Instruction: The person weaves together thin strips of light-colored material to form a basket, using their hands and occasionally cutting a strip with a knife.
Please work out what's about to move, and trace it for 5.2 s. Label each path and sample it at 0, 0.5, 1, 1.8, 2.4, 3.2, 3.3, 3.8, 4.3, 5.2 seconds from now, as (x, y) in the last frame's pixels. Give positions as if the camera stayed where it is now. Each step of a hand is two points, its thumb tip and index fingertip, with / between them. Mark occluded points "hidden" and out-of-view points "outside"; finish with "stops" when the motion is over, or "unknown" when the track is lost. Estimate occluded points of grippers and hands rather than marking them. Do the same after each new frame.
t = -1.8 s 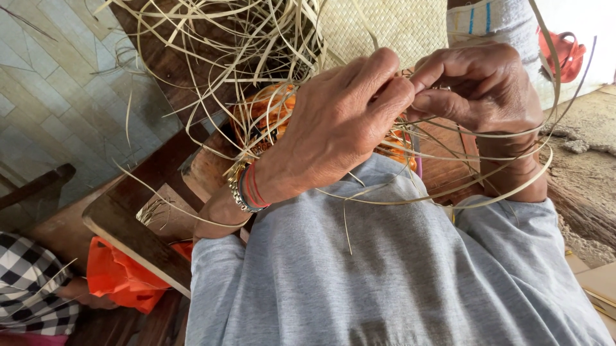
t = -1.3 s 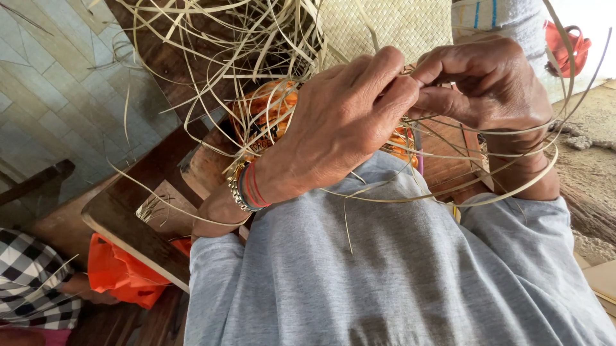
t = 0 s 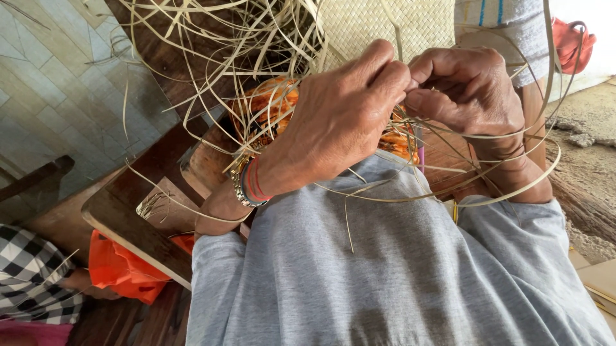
knife with purple handle: (420, 140) (420, 140) (420, 140) (420, 140) (420, 140) (420, 140) (420, 140) (420, 140) (408, 163) hidden
partly woven basket with loose pale strips: (375, 32) (380, 32) (379, 33) (378, 34) (376, 36) (384, 40) (384, 35) (365, 35) (346, 38) (348, 50)
left hand: (401, 81)/(387, 96) (407, 88)/(389, 96) (408, 91)/(391, 95) (403, 90)/(392, 95) (402, 90)/(391, 92) (409, 77)/(405, 81) (411, 77)/(407, 77) (399, 73)/(395, 85) (390, 94)/(401, 96) (392, 113)/(396, 114)
right hand: (401, 94)/(410, 97) (407, 101)/(407, 100) (412, 101)/(406, 100) (409, 100)/(405, 99) (408, 100)/(403, 100) (416, 85)/(413, 90) (436, 89)/(433, 92) (443, 131)/(439, 135) (428, 163)/(428, 162) (399, 138)/(405, 106)

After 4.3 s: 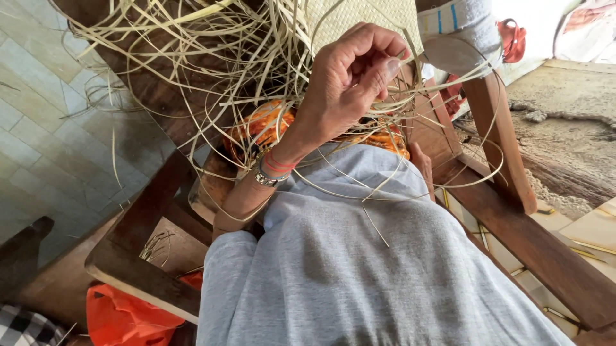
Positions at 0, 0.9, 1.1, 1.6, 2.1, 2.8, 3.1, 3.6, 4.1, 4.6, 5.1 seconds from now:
knife with purple handle: (405, 137) (452, 69) (456, 58) (450, 50) (443, 49) (421, 52) (416, 56) (411, 67) (414, 65) (408, 66) (402, 67)
partly woven basket with loose pale strips: (351, 21) (353, 32) (353, 32) (351, 33) (352, 35) (346, 40) (345, 42) (345, 45) stops
left hand: (395, 61)/(404, 61) (396, 79)/(401, 79) (391, 73)/(397, 77) (393, 76)/(397, 78) (392, 77)/(398, 79) (381, 79)/(382, 87) (380, 82)/(382, 83) (380, 86)/(380, 90) (379, 87)/(379, 93) (379, 88)/(377, 94) (374, 88)/(370, 98)
right hand: (416, 143)/(416, 142) (405, 101)/(402, 76) (404, 106)/(401, 79) (402, 102)/(395, 83) (400, 102)/(395, 89) (391, 105)/(403, 124) (390, 103)/(397, 124) (391, 113)/(400, 117) (394, 111)/(398, 108) (392, 113)/(394, 97) (388, 115)/(393, 123)

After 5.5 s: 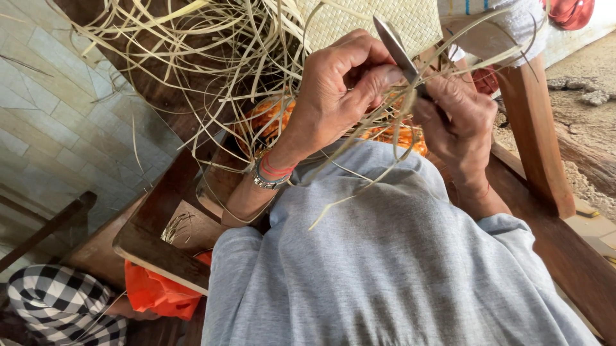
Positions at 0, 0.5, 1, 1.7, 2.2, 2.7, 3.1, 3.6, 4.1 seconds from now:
knife with purple handle: (412, 75) (500, 40) (487, 96) (444, 137) (443, 158) (443, 158) (443, 158) (443, 158) hidden
partly woven basket with loose pale strips: (358, 21) (363, 19) (371, 19) (367, 31) (362, 27) (354, 23) (349, 28) (352, 31) (341, 32)
left hand: (399, 72)/(397, 76) (408, 83)/(399, 82) (410, 77)/(399, 76) (405, 86)/(399, 88) (404, 100)/(396, 102) (402, 106)/(392, 105) (399, 108)/(387, 108) (398, 107)/(388, 106) (396, 113)/(367, 115)
right hand: (416, 98)/(412, 87) (438, 66)/(423, 69) (463, 103)/(452, 102) (438, 139)/(440, 145) (489, 119)/(487, 121) (427, 93)/(415, 85) (405, 95)/(402, 100) (404, 101)/(398, 103) (390, 93)/(387, 102)

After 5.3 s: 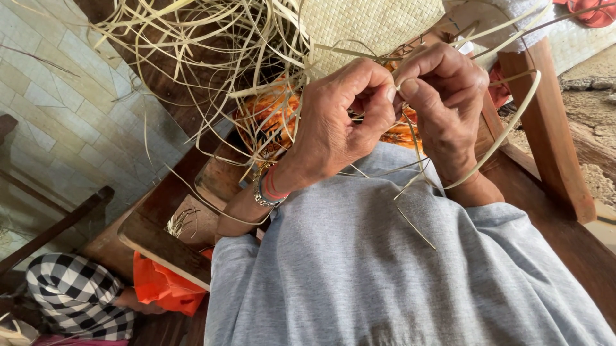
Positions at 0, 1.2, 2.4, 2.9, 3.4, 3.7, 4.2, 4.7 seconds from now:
partly woven basket with loose pale strips: (364, 26) (359, 31) (351, 29) (350, 30) (342, 22) (321, 7) outside (282, 7)
left hand: (388, 92)/(383, 104) (376, 97)/(374, 105) (374, 89)/(369, 100) (374, 99)/(370, 104) (372, 89)/(371, 99) (366, 103)/(363, 110) (348, 105)/(349, 102) (335, 119)/(339, 123)
right hand: (405, 81)/(403, 84) (399, 84)/(396, 91) (396, 77)/(397, 84) (395, 77)/(395, 82) (387, 87)/(387, 78) (379, 82)/(382, 85) (349, 87)/(359, 84) (347, 86)/(349, 89)

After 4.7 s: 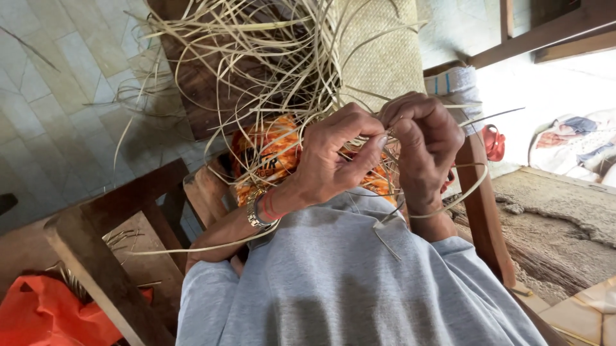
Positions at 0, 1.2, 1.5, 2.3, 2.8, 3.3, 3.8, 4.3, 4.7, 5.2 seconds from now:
partly woven basket with loose pale strips: (372, 62) (374, 71) (376, 70) (379, 63) (388, 38) (410, 32) (374, 32) (338, 47) (345, 53) (343, 49)
left hand: (383, 137)/(386, 140) (382, 128)/(374, 137) (377, 125)/(380, 124) (380, 118)/(383, 119) (368, 96)/(373, 101) (378, 93)/(376, 97) (344, 94)/(353, 93) (316, 107)/(329, 105) (309, 106)/(323, 104) (308, 94)/(308, 97)
right hand: (399, 116)/(391, 123) (405, 106)/(402, 107) (388, 115)/(388, 117) (402, 94)/(398, 96) (391, 82)/(386, 79) (392, 87)/(391, 77) (370, 71)/(365, 72) (341, 71)/(339, 80) (358, 64)/(357, 72) (382, 51)/(381, 57)

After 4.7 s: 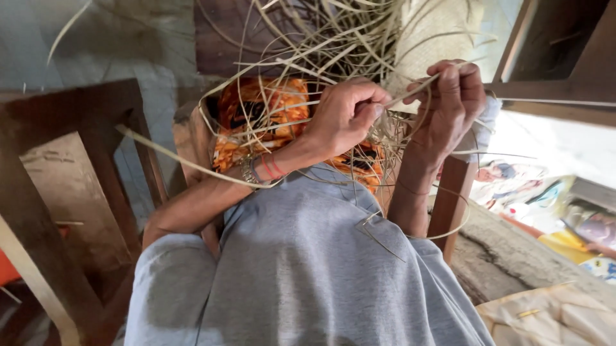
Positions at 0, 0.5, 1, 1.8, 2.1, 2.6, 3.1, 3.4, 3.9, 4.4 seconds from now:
partly woven basket with loose pale strips: (428, 53) (421, 46) (418, 37) (416, 25) (400, 35) (400, 26) (381, 39) (380, 41) (389, 32) (381, 42)
left hand: (372, 105)/(388, 104) (366, 91)/(372, 96) (350, 78)/(361, 78) unknown
right hand: (448, 68)/(442, 75) (465, 53)/(462, 58) (521, 30)/(519, 34) (554, 22)/(560, 14) (543, 28)/(539, 27) (446, 42)/(444, 50) (440, 54)/(443, 59) (494, 48)/(496, 53) (362, 136)/(357, 142) (321, 140)/(317, 139)

